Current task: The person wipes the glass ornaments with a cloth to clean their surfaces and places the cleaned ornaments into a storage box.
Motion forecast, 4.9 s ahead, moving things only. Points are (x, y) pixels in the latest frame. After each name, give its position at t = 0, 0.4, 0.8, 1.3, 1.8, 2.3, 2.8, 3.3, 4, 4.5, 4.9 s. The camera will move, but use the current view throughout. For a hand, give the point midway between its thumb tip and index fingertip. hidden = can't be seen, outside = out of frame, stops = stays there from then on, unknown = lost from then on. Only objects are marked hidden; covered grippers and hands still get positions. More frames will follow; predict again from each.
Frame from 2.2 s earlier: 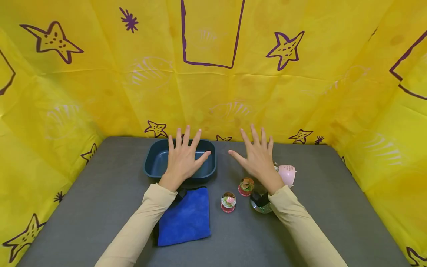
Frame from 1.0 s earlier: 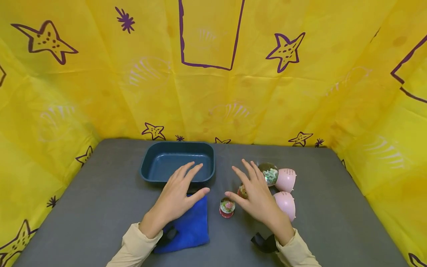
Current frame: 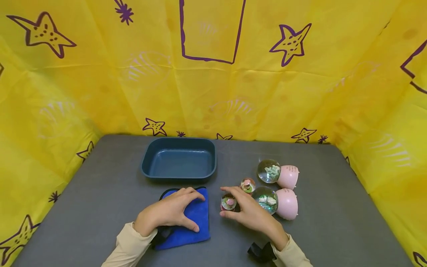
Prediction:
blue cleaning cloth: (192, 220) (192, 220) (188, 221) (191, 219) (191, 214) (197, 196) (208, 209) (204, 215) (198, 207) (204, 208) (198, 210)
small snow globe with bright pink base: (229, 203) (228, 203) (227, 203) (225, 199) (232, 189) (227, 193) (226, 200) (223, 205) (222, 197) stops
left hand: (200, 216) (197, 217) (196, 216) (198, 221) (199, 200) (194, 179) (211, 191) (211, 199) (202, 188) (207, 196) (201, 194)
right hand: (218, 202) (223, 204) (221, 205) (221, 200) (228, 190) (224, 193) (219, 201) (216, 209) (220, 199) stops

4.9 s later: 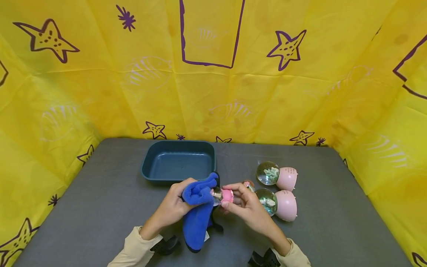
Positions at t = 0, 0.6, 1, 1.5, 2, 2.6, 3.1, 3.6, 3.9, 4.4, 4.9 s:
small snow globe with bright pink base: (222, 195) (221, 200) (219, 200) (221, 200) (219, 196) (220, 198) (220, 198) (219, 196) (219, 197) (217, 203) (216, 204)
left hand: (201, 195) (203, 193) (199, 186) (210, 197) (205, 193) (203, 187) (208, 193) (202, 189) (204, 188) (205, 193) (200, 186)
right hand: (220, 198) (218, 204) (218, 202) (218, 203) (218, 197) (221, 202) (219, 202) (219, 196) (219, 200) (217, 207) (217, 209)

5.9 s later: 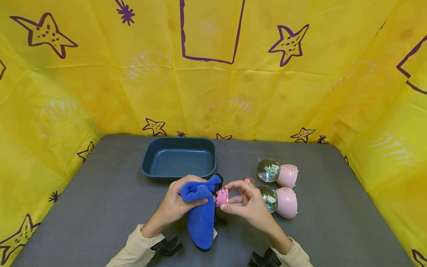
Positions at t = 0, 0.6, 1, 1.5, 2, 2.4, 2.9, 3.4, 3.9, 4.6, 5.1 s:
blue cleaning cloth: (202, 209) (204, 205) (203, 207) (200, 202) (202, 206) (200, 203) (203, 201) stops

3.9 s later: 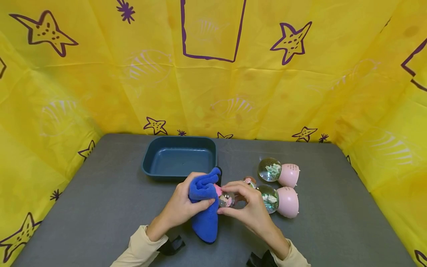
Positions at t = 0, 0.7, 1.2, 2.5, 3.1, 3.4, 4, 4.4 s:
blue cleaning cloth: (206, 204) (204, 200) (206, 201) (201, 202) (201, 205) (201, 202) (184, 186) (174, 182)
small snow globe with bright pink base: (223, 197) (223, 195) (223, 195) (220, 197) (221, 202) (221, 199) (223, 191) (221, 184)
left hand: (208, 191) (207, 192) (206, 190) (200, 182) (202, 185) (202, 186) (184, 174) (174, 168)
right hand: (217, 203) (218, 197) (218, 200) (222, 202) (220, 205) (221, 204) (222, 194) (221, 185)

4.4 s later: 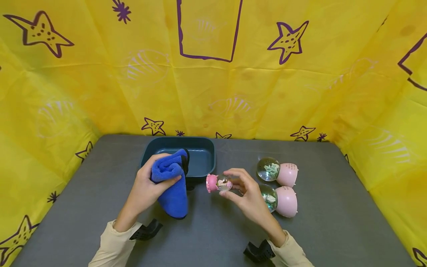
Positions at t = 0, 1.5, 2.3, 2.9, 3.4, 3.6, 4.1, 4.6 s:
blue cleaning cloth: (172, 183) (166, 182) (170, 184) (172, 185) (175, 187) (177, 188) (184, 194) (186, 196)
small snow globe with bright pink base: (219, 184) (202, 164) stops
left hand: (172, 168) (162, 165) (168, 167) (171, 168) (175, 170) (178, 172) (187, 178) (190, 180)
right hand: (219, 186) (197, 162) (195, 165) (196, 163) (208, 168) (214, 171) (232, 177) (241, 183)

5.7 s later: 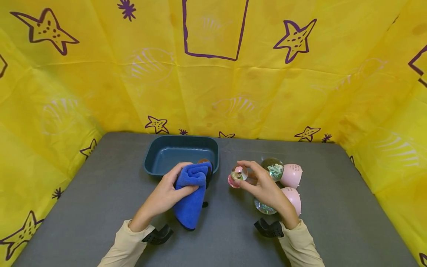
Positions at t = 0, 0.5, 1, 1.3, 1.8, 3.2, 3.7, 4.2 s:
blue cleaning cloth: (191, 194) (195, 187) (202, 196) (202, 202) (199, 202) (195, 200) (195, 201) (196, 195)
small snow globe with bright pink base: (238, 177) (226, 187) (220, 196) (219, 201) (216, 193) (212, 189) (214, 189) (215, 183)
left hand: (194, 177) (191, 173) (202, 183) (207, 193) (202, 191) (198, 190) (192, 181) (196, 182)
right hand: (234, 174) (225, 181) (217, 188) (213, 193) (213, 197) (211, 189) (214, 189) (218, 181)

